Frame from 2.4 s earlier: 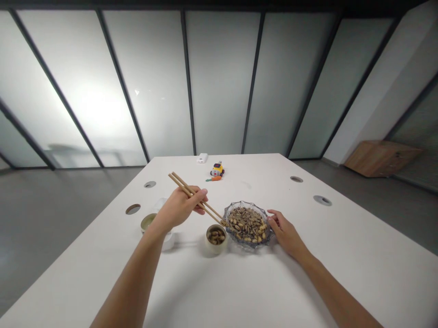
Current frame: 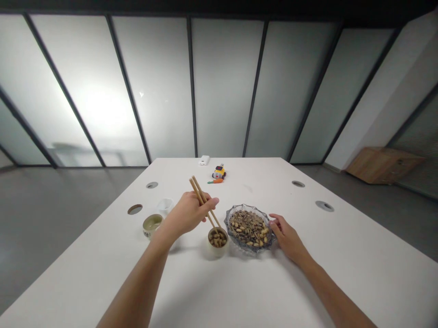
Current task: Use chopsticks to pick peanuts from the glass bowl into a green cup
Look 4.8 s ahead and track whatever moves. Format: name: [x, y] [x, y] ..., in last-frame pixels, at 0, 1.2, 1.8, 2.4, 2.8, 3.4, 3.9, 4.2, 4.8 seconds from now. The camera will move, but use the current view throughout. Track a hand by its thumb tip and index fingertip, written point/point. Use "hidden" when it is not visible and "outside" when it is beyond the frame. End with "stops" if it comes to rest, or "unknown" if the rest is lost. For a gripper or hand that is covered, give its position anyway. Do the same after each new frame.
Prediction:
pair of wooden chopsticks: [205, 204] [245, 225] [202, 203] [233, 213] [248, 226] [247, 227] [245, 226] [246, 227] [235, 215]
left hand: [219, 199]/[213, 213] [259, 219]/[258, 231] [215, 196]/[212, 208] [248, 210]/[246, 221] [265, 225]/[263, 235] [263, 223]/[261, 235] [257, 218]/[255, 231] [257, 221]/[258, 232] [249, 213]/[249, 222]

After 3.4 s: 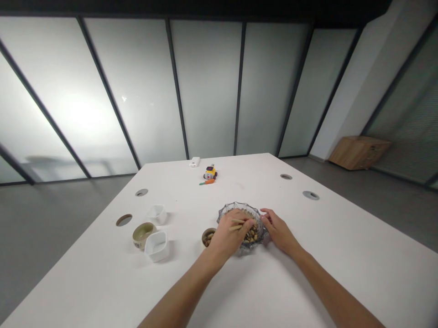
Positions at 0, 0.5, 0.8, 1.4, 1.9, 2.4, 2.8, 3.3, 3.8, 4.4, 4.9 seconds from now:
pair of wooden chopsticks: [239, 225] [238, 224] [238, 225] [227, 214] [236, 224] [226, 215] [196, 206] [189, 204] [189, 209] stops
small pale green cup: [208, 239] [208, 239] [208, 239] [208, 239] [208, 239] [208, 239] [208, 239] [208, 239] [208, 239] [208, 239] [210, 251]
peanut in shell: hidden hidden hidden hidden hidden hidden [226, 230] hidden hidden hidden [213, 231]
left hand: [253, 219]/[253, 231] [248, 215]/[248, 228] [249, 218]/[250, 228] [240, 211]/[241, 219] [247, 217]/[249, 228] [238, 211]/[240, 219] [208, 200]/[205, 209] [200, 197]/[197, 207] [200, 203]/[195, 212] [201, 207]/[197, 215] [200, 202]/[197, 211]

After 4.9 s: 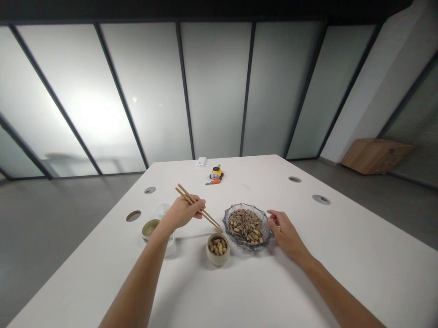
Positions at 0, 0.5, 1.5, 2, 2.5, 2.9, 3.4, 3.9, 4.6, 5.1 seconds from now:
pair of wooden chopsticks: [198, 207] [204, 212] [196, 212] [227, 210] [240, 222] [233, 215] [195, 210] [208, 211] [235, 219] [234, 218]
peanut in shell: [219, 231] [219, 231] [216, 243] hidden hidden hidden hidden hidden hidden hidden
left hand: [207, 202]/[204, 210] [212, 206]/[208, 215] [206, 207]/[201, 215] [239, 205]/[238, 216] [254, 217]/[251, 230] [247, 210]/[245, 221] [208, 205]/[203, 214] [219, 204]/[215, 217] [248, 215]/[243, 228] [248, 215]/[243, 228]

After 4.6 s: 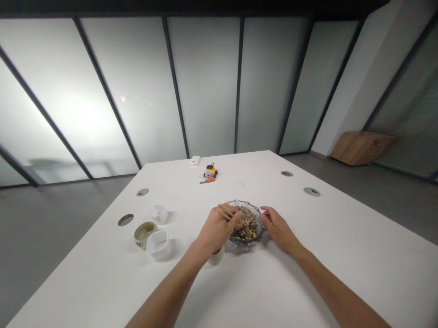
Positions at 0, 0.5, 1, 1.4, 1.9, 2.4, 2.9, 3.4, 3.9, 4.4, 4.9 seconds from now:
pair of wooden chopsticks: [229, 217] [228, 216] [196, 203] [189, 214] [221, 212] [229, 218] [230, 219] [230, 219] [230, 219] [231, 219] [200, 205]
peanut in shell: hidden hidden [225, 224] [213, 247] hidden hidden hidden hidden hidden hidden hidden
left hand: [241, 212]/[237, 224] [241, 212]/[237, 225] [210, 200]/[209, 211] [200, 207]/[195, 219] [233, 206]/[232, 218] [242, 213]/[239, 227] [245, 214]/[241, 228] [243, 214]/[240, 228] [242, 213]/[241, 226] [243, 214]/[241, 228] [214, 199]/[212, 212]

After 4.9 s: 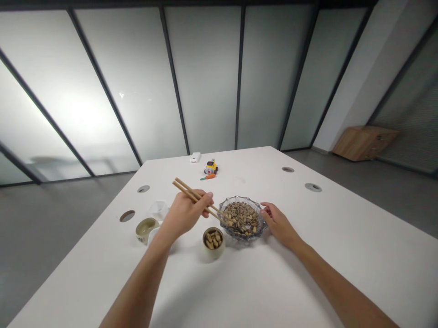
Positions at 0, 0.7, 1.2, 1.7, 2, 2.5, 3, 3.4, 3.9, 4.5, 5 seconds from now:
pair of wooden chopsticks: [201, 200] [216, 207] [236, 220] [233, 219] [218, 208] [192, 212] [226, 205] [233, 211] [217, 201] [192, 208] [216, 203]
peanut in shell: hidden hidden hidden hidden [240, 218] [214, 242] hidden hidden hidden hidden hidden
left hand: [214, 195]/[213, 208] [230, 203]/[229, 215] [251, 218]/[249, 232] [248, 215]/[245, 228] [230, 202]/[229, 214] [206, 206]/[200, 217] [238, 201]/[238, 211] [246, 208]/[245, 218] [230, 197]/[229, 207] [205, 204]/[201, 215] [229, 198]/[228, 209]

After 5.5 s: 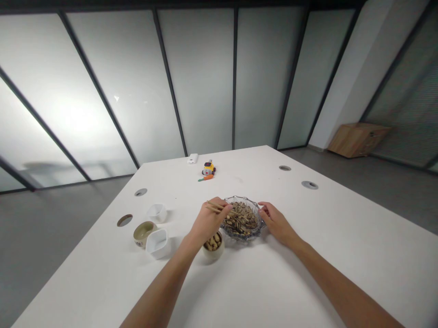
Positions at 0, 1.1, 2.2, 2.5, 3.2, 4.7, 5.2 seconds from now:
pair of wooden chopsticks: [218, 210] [215, 204] [214, 204] [218, 206] [216, 204] [217, 211] [183, 204]
left hand: [231, 205]/[231, 214] [226, 199]/[227, 207] [225, 199]/[224, 213] [228, 204]/[225, 218] [227, 202]/[224, 216] [230, 206]/[226, 220] [192, 191]/[190, 203]

